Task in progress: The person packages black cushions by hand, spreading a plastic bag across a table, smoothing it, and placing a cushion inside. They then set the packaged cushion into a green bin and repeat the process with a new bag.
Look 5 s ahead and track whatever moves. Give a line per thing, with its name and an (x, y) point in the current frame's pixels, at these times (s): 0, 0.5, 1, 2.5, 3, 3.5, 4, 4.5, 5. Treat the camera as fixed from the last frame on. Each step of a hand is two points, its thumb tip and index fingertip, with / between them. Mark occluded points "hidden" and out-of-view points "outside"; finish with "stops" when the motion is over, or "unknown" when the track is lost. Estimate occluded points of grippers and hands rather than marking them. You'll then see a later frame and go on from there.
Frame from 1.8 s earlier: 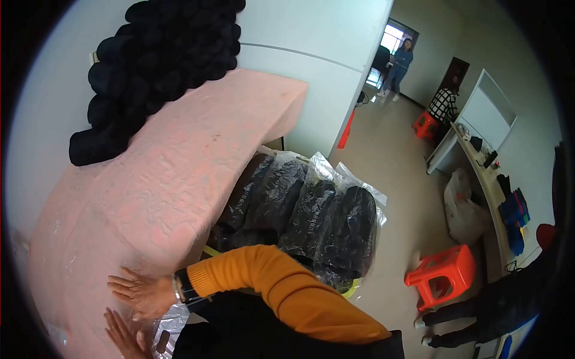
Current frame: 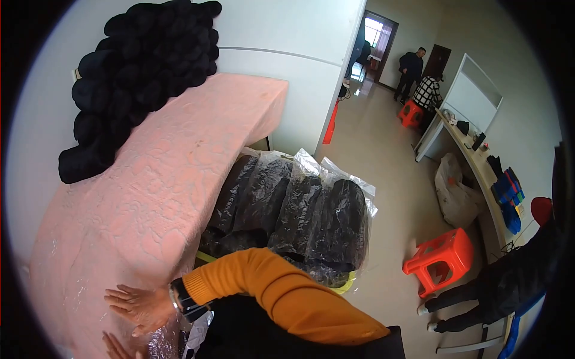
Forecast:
clear plastic bag with white handle: (133, 325) (124, 318) hidden (137, 331) (129, 330) (138, 325) (129, 333) (136, 322) (133, 325)
left hand: (141, 348)/(114, 330) outside/(106, 351) unknown
right hand: (142, 337)/(115, 305) (144, 311)/(123, 280) unknown

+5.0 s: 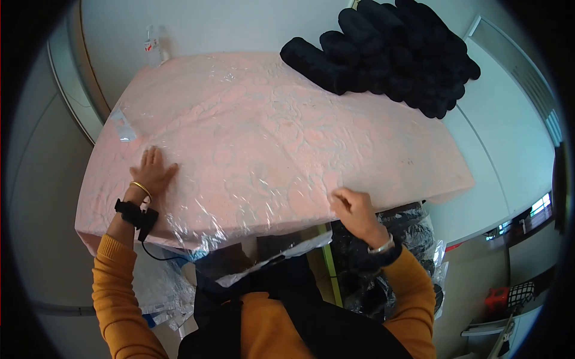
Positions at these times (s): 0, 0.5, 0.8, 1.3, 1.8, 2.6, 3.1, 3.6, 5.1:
clear plastic bag with white handle: (241, 199) (221, 205) (219, 201) (241, 189) (234, 178) (240, 175) (239, 177) (239, 179) (239, 165)
left hand: (173, 168)/(155, 151) (147, 181)/(132, 177) (140, 181)/(123, 184) (150, 208)/(132, 213) (238, 228)/(227, 190) (181, 218)/(160, 190) unknown
right hand: (330, 199)/(333, 198) (305, 244)/(293, 243) (286, 253)/(279, 246) (335, 195)/(333, 187) (290, 225)/(291, 190) unknown

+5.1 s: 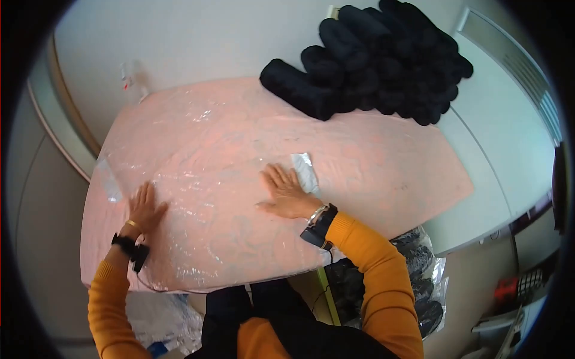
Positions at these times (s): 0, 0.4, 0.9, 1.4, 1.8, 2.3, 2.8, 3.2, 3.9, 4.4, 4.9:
clear plastic bag with white handle: (225, 215) (232, 224) hidden hidden hidden hidden (230, 221) (231, 223) (259, 215) (265, 210) (277, 200)
black cushion with white lettering: (296, 90) (296, 90) (295, 87) (292, 88) (288, 90) (285, 90) (269, 96) (221, 141) (138, 198) (142, 234) (140, 233)
left hand: (167, 207)/(150, 184) (179, 229)/(163, 195) unknown
right hand: (262, 205)/(269, 171) (304, 136)/(323, 113) (317, 103)/(343, 91) (310, 106)/(320, 89) (293, 103)/(313, 93) (299, 102)/(311, 96) (284, 110)/(294, 102) (243, 171)/(245, 154) (279, 272)/(263, 252) (252, 247)/(249, 225) (262, 232)/(264, 226)

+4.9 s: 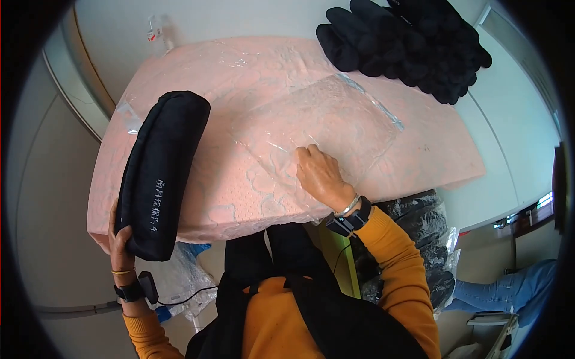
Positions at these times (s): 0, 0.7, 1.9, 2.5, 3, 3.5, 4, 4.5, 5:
clear plastic bag with white handle: (314, 139) (343, 129) (306, 164) (314, 151) (311, 154) (287, 157) (292, 164) (288, 159) (279, 159)
black cushion with white lettering: (162, 172) (232, 208) (307, 160) (314, 144) (312, 145) (288, 150) (296, 156) (293, 150) (283, 151)
left hand: (126, 230)/(122, 199) (160, 258)/(166, 209) (231, 178)/(239, 151) (240, 159)/(262, 144) (273, 136)/(280, 127) (169, 115)/(166, 98) (288, 172)/(304, 102) (236, 202)/(232, 121) (235, 198)/(229, 124)
right hand: (302, 166)/(304, 160) (326, 144)/(320, 130) (314, 144)/(321, 114) (321, 133)/(326, 101) (311, 156)/(317, 121) (301, 151)/(313, 118) (285, 153)/(298, 116) (323, 179)/(316, 123) (311, 177)/(307, 122)

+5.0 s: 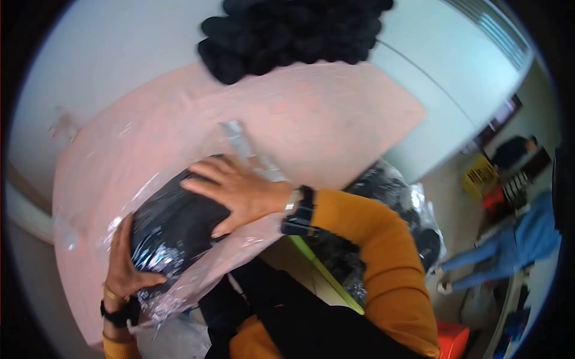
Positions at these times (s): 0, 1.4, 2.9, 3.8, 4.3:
clear plastic bag with white handle: (187, 224) (205, 225) (184, 236) (186, 230) (214, 222)
black cushion with white lettering: (180, 223) (192, 224) (179, 235) (182, 227) (201, 215)
left hand: (164, 284)/(126, 217) (169, 290)/(133, 229) (163, 299)/(124, 246) (165, 282)/(125, 232) (185, 270)/(147, 197)
right hand: (219, 234)/(186, 184) (206, 248)/(178, 196) (202, 247)/(177, 199) (193, 226)/(176, 180) (190, 233)/(174, 185)

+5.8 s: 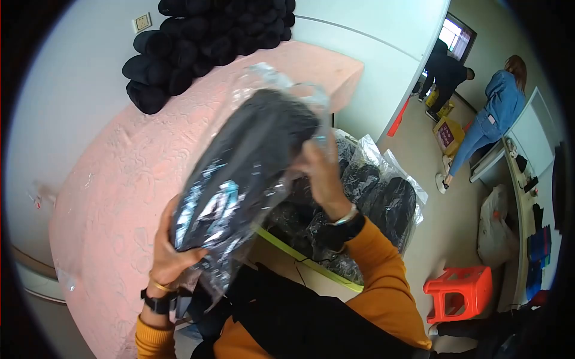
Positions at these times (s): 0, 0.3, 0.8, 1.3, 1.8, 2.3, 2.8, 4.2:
clear plastic bag with white handle: (243, 175) (329, 146) (318, 160) (298, 167) (298, 167) hidden hidden hidden
black cushion with white lettering: (243, 171) (328, 144) (316, 160) (298, 167) (298, 167) hidden hidden hidden
clear plastic bag with white handle: (83, 220) (83, 220) (83, 220) (83, 220) (83, 220) (83, 220) (83, 220) (126, 238)
left hand: (211, 249)/(184, 191) (289, 197)/(275, 151) (292, 194)/(277, 162) (262, 239)/(254, 200) (157, 277)/(151, 264) (137, 302)/(124, 294) (140, 310)/(129, 300) (150, 307)/(133, 278)
right hand: (309, 141)/(314, 122) (381, 135)/(372, 133) (310, 144)/(325, 125) (293, 146)/(308, 123) (178, 229)/(169, 207) (169, 242)/(155, 223) (170, 242)/(156, 222) (174, 272)/(148, 261)

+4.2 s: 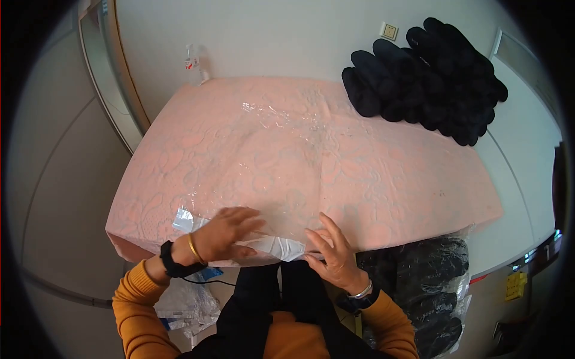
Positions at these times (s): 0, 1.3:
clear plastic bag with white handle: (256, 175) (253, 188)
left hand: (248, 257)/(266, 225) (306, 268)/(307, 237)
right hand: (309, 256)/(308, 232) (315, 264)/(313, 250)

